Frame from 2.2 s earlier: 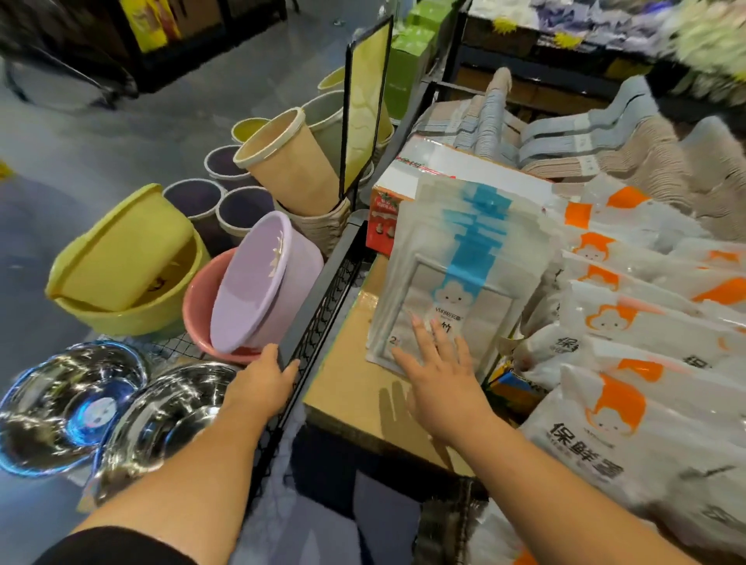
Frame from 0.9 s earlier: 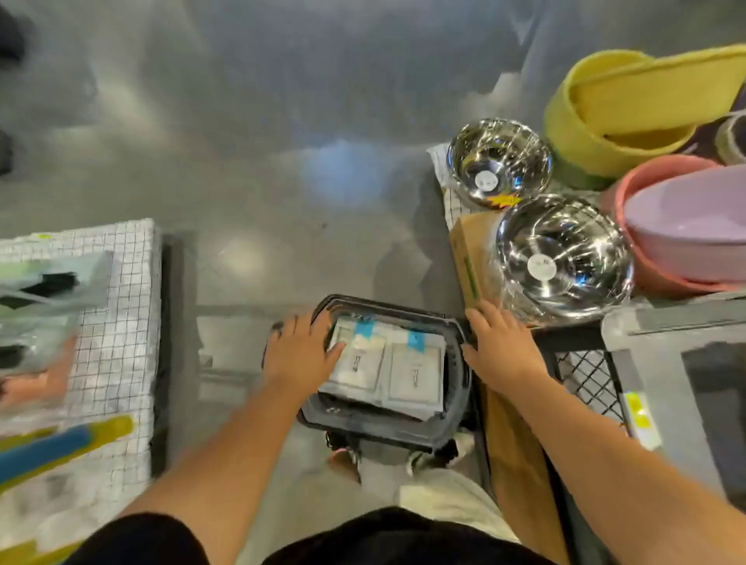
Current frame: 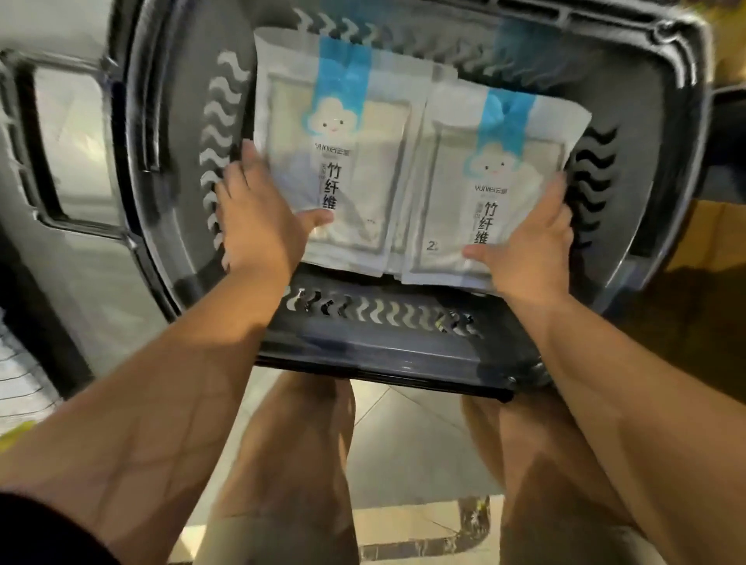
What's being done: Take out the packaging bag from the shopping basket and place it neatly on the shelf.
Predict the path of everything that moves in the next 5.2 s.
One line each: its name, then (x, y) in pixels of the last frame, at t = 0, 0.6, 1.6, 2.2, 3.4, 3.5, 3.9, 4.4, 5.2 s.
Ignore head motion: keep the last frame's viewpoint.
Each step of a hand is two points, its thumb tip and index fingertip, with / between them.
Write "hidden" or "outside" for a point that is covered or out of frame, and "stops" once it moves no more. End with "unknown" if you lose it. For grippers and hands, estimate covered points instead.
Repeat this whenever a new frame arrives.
white cloth packet with blue cloud label: (336, 154) (269, 212) hidden hidden hidden hidden hidden hidden hidden
white cloth packet with blue cloud label: (490, 186) (714, 253) hidden hidden hidden hidden hidden hidden hidden
left hand: (331, 209)/(240, 145) (142, 286)/(124, 238) unknown
right hand: (465, 250)/(561, 178) outside unknown

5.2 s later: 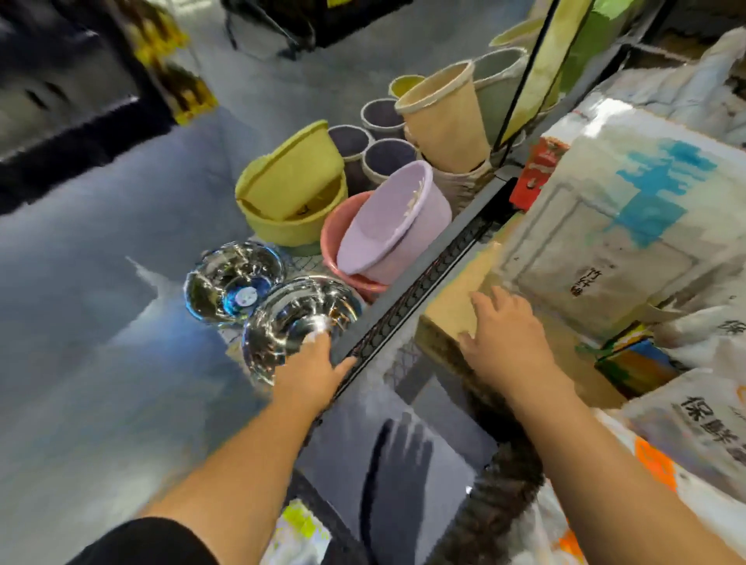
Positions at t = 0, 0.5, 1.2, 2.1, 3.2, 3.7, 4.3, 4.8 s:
white cloth packet with blue cloud label: hidden outside outside outside outside outside (316, 149) (609, 185)
white cloth packet with blue cloud label: hidden (270, 529) (270, 529) (266, 523) outside hidden hidden (692, 182)
left hand: (356, 355)/(329, 350) outside/(30, 536) outside outside outside outside (166, 298)/(99, 197) (579, 135)/(566, 123)
right hand: (464, 327)/(478, 290) (204, 472)/(215, 424) outside/(182, 543) (282, 544)/(290, 494) outside unknown

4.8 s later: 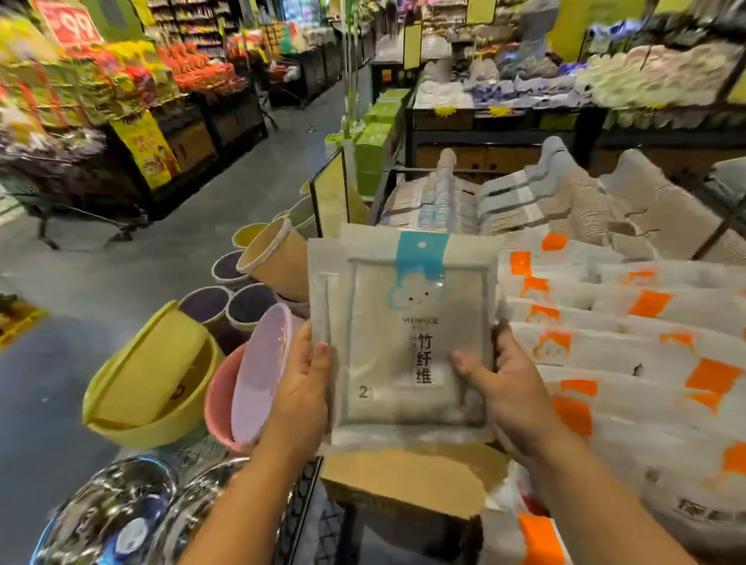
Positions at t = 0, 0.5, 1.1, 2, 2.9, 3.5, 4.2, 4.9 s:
white cloth packet with blue cloud label: (379, 344) (409, 363) hidden hidden hidden hidden hidden hidden
white cloth packet with blue cloud label: (417, 335) (413, 357) (426, 360) (419, 380) stops
left hand: (332, 333)/(330, 311) (322, 408)/(307, 379) (318, 405)/(307, 376) outside outside outside outside unknown
right hand: (450, 352)/(458, 326) (442, 381)/(458, 358) (444, 419)/(408, 369) (304, 539)/(308, 481) outside outside outside outside

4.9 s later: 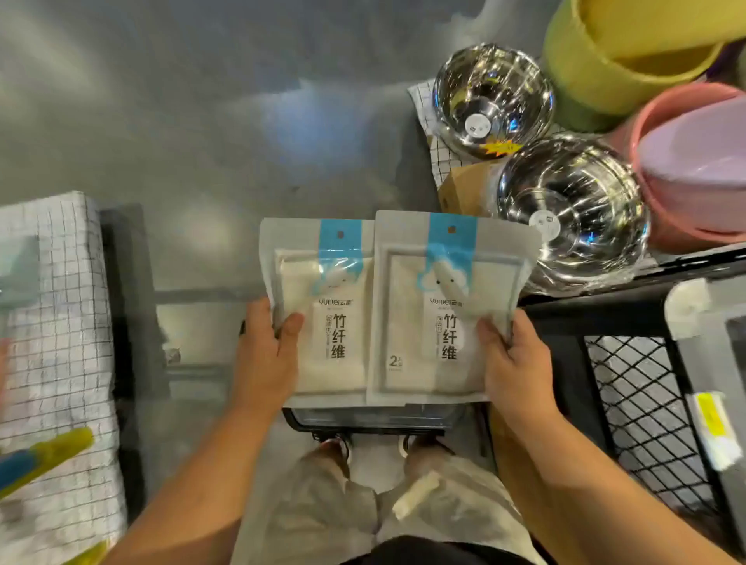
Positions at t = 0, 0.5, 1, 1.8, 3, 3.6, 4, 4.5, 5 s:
white cloth packet with blue cloud label: (329, 312) (375, 24) hidden outside hidden hidden hidden hidden hidden
white cloth packet with blue cloud label: (448, 309) (710, 186) hidden outside outside outside stops
left hand: (296, 314)/(284, 306) (273, 65)/(253, 25) unknown
right hand: (481, 323)/(480, 322) outside unknown

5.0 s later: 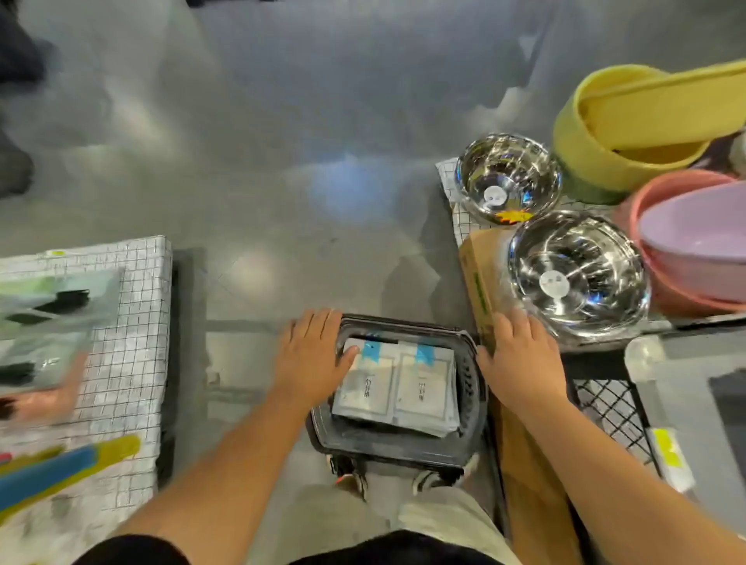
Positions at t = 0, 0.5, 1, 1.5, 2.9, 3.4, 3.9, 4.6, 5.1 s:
white cloth packet with blue cloud label: (366, 380) (366, 380) (366, 375) (356, 387) outside hidden outside outside hidden
white cloth packet with blue cloud label: (424, 386) (424, 386) (424, 379) (442, 382) outside hidden outside outside outside
left hand: (357, 340)/(337, 310) (355, 384)/(341, 361) (365, 386)/(339, 362) (346, 387)/(339, 380) outside unknown
right hand: (481, 344)/(501, 314) (430, 392)/(441, 369) (417, 402)/(442, 381) (457, 392)/(462, 394) outside unknown

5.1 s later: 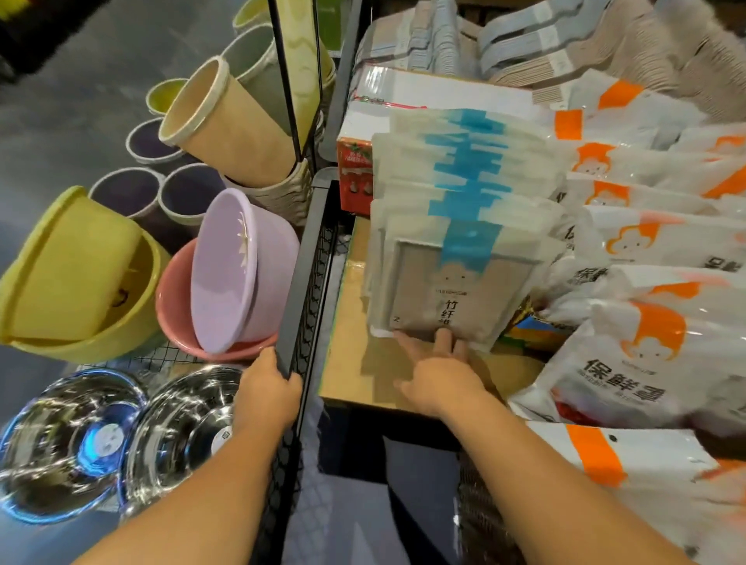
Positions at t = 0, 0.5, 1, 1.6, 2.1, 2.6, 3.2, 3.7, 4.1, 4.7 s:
left hand: (292, 376)/(283, 371) (293, 376)/(283, 368) (270, 497)/(241, 499) outside outside outside outside outside unknown
right hand: (396, 379)/(397, 330) (402, 384)/(413, 347) (360, 499)/(368, 426) outside outside outside outside outside outside unknown

